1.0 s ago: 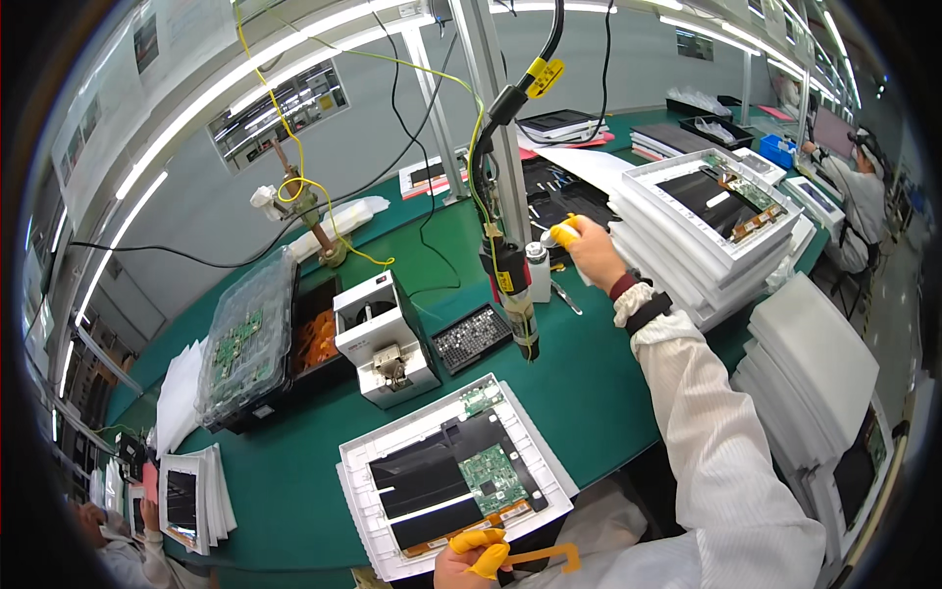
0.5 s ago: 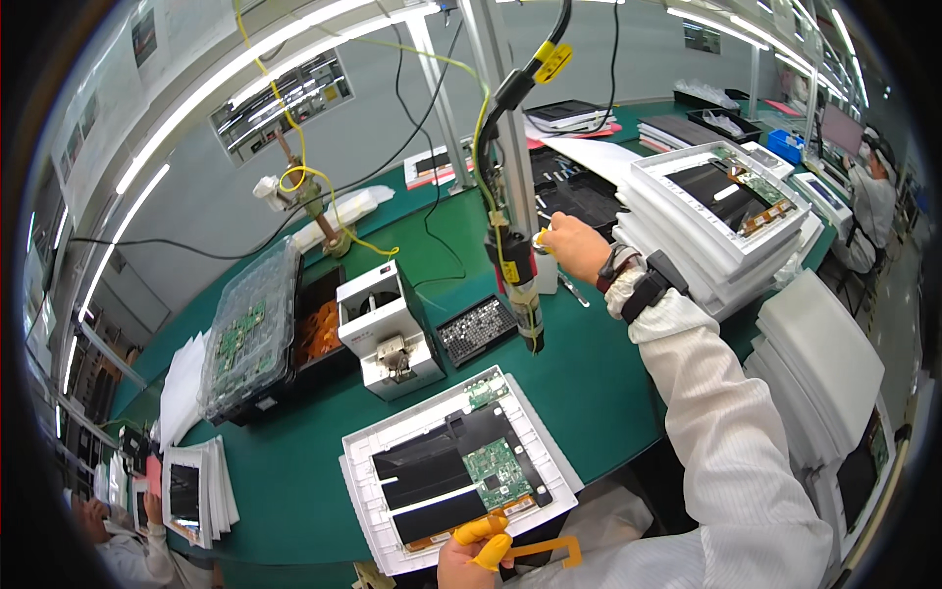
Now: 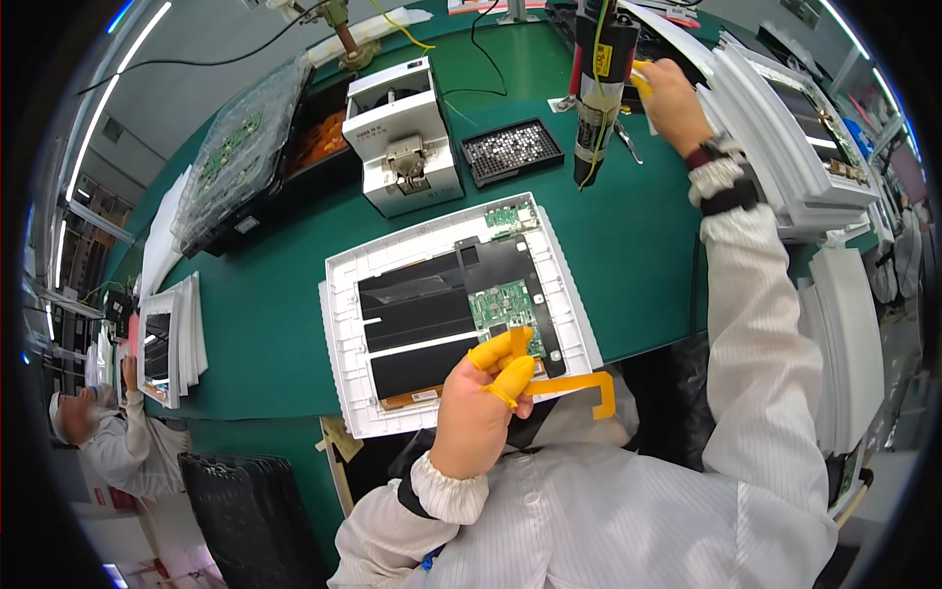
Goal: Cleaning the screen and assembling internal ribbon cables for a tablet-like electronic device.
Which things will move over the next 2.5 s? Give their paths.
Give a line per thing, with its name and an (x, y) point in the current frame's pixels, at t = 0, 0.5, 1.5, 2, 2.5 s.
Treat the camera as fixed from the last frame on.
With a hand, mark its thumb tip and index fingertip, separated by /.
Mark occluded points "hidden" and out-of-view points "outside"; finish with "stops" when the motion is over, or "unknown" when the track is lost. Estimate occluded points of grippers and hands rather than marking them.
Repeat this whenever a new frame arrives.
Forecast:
orange flex ribbon cable: (567, 384) (594, 389) (597, 394) (538, 315) (544, 334)
white cleaning cloth: (637, 74) (587, 318) (585, 316) (662, 300) (574, 304)
left hand: (527, 361)/(528, 336) (563, 359)/(566, 330) (567, 365)/(572, 332) (503, 336)/(490, 301) (542, 366)/(513, 325)
right hand: (652, 90)/(643, 74) (611, 350)/(594, 328) (608, 352)/(593, 330) (674, 288)/(657, 259) (581, 301)/(560, 282)

